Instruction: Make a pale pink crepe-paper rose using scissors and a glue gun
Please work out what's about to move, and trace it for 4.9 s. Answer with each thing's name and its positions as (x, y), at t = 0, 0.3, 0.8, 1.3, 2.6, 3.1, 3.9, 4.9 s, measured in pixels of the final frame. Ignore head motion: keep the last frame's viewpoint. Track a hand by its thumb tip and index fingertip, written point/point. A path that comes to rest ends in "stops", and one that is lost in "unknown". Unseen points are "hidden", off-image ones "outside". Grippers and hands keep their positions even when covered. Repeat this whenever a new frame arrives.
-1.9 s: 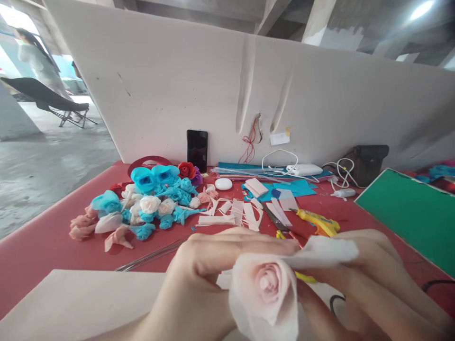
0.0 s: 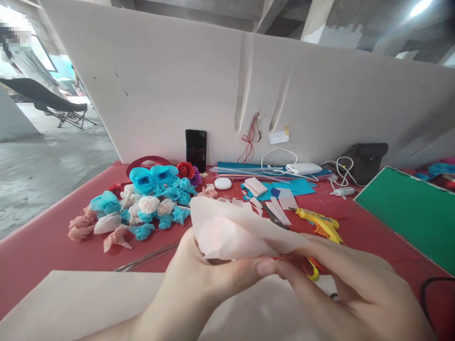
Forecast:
pale pink crepe-paper rose: (238, 232) (246, 216) (245, 218) (239, 229) (237, 229) (232, 216) (232, 217) (235, 238)
left hand: (276, 262)/(282, 241) (270, 254)/(276, 256) (277, 255)/(279, 256) (278, 265)/(281, 266) (271, 265)/(276, 288) (254, 247)/(265, 267) (251, 247)/(267, 270) (277, 259)/(282, 247)
right hand: (278, 255)/(271, 256) (278, 252)/(274, 273) (272, 256)/(270, 286) (268, 260)/(265, 290) (266, 258)/(280, 300) (273, 250)/(274, 279) (271, 254)/(265, 274) (263, 268)/(246, 254)

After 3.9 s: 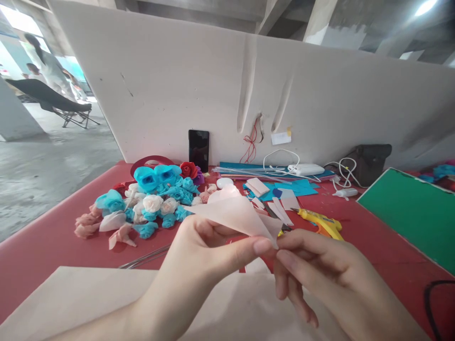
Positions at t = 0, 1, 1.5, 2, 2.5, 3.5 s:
pale pink crepe-paper rose: (236, 215) (239, 236) (254, 228) (256, 259) (253, 256) (259, 260)
left hand: (255, 245)/(271, 267) (281, 256)/(285, 245) (243, 193)/(261, 199) (267, 261)/(266, 273) (266, 260)/(266, 267) (277, 258)/(266, 269)
right hand: (275, 252)/(269, 271) (267, 265)/(250, 252) (281, 237)/(291, 261) (270, 262)/(278, 281) (270, 259)/(284, 280) (284, 268)/(280, 260)

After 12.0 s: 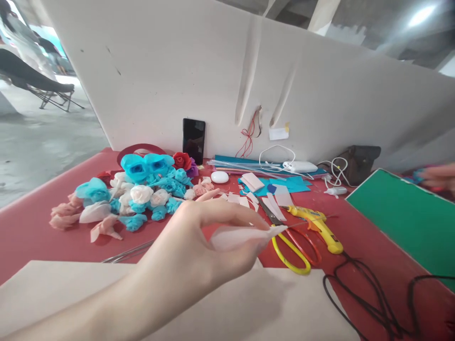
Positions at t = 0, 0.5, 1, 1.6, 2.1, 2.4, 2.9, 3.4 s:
pale pink crepe-paper rose: (240, 238) (243, 250) (244, 250) (241, 252) (244, 226) (246, 231) (250, 230) (244, 245)
left hand: (262, 236)/(271, 236) (272, 256)/(287, 253) (271, 255)/(282, 240) (271, 251)/(272, 236) (271, 225)/(269, 222) (263, 231)/(260, 206) (266, 233)/(268, 224) (262, 221)/(271, 224)

